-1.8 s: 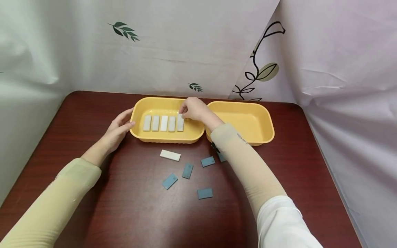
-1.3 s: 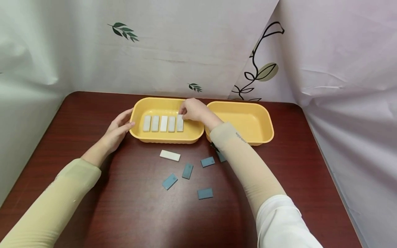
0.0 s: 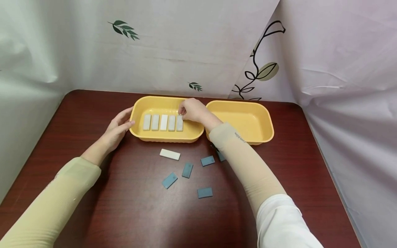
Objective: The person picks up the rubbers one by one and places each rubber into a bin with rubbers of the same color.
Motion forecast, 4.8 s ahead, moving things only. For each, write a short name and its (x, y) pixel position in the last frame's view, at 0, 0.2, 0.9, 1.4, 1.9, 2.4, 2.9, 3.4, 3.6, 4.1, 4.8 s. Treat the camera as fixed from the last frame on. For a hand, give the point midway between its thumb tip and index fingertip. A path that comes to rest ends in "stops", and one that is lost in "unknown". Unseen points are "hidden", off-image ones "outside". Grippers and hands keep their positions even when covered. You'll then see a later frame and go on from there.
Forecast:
right hand: (177, 115) (177, 113) (173, 115) (169, 129) (168, 145) (170, 153) (171, 157) (169, 158) stops

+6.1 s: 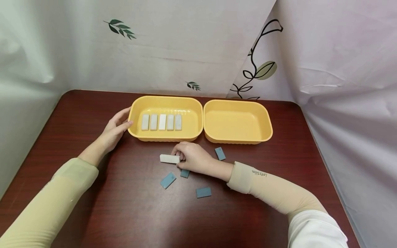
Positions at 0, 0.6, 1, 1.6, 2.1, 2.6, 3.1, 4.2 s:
white rectangular rubber: (170, 159) (167, 157) (171, 147) (177, 128) (184, 119) (187, 119) stops
right hand: (171, 161) (166, 155) (166, 142) (175, 122) (182, 111) stops

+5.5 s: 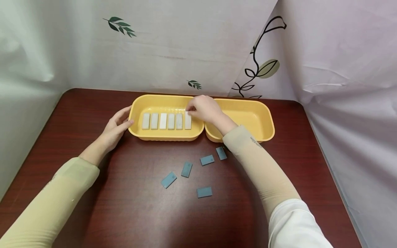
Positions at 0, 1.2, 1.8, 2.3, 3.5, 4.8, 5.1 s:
right hand: (183, 112) (184, 112) (183, 111) (184, 109) (248, 101) (264, 119) (262, 118)

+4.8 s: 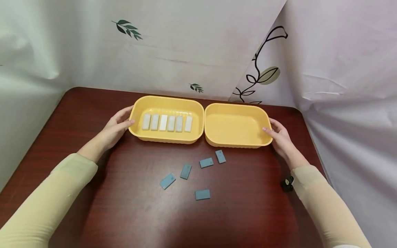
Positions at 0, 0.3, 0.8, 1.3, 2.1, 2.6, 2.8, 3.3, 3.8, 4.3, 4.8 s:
left hand: (130, 113) (130, 113) (123, 112) (119, 132) (146, 163) (158, 175) (162, 176) (166, 181) (165, 183) (164, 182) (166, 174)

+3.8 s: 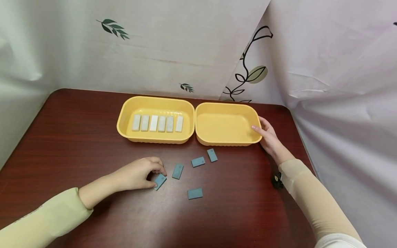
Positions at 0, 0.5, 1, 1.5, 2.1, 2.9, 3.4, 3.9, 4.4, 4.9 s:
blue rectangular rubber: (159, 182) (159, 181) (158, 176) (170, 151) (186, 129) (204, 120) (208, 125) stops
left hand: (156, 184) (155, 183) (157, 175) (167, 148) (184, 125) (203, 115) (207, 121) (209, 125) (208, 123) (208, 121)

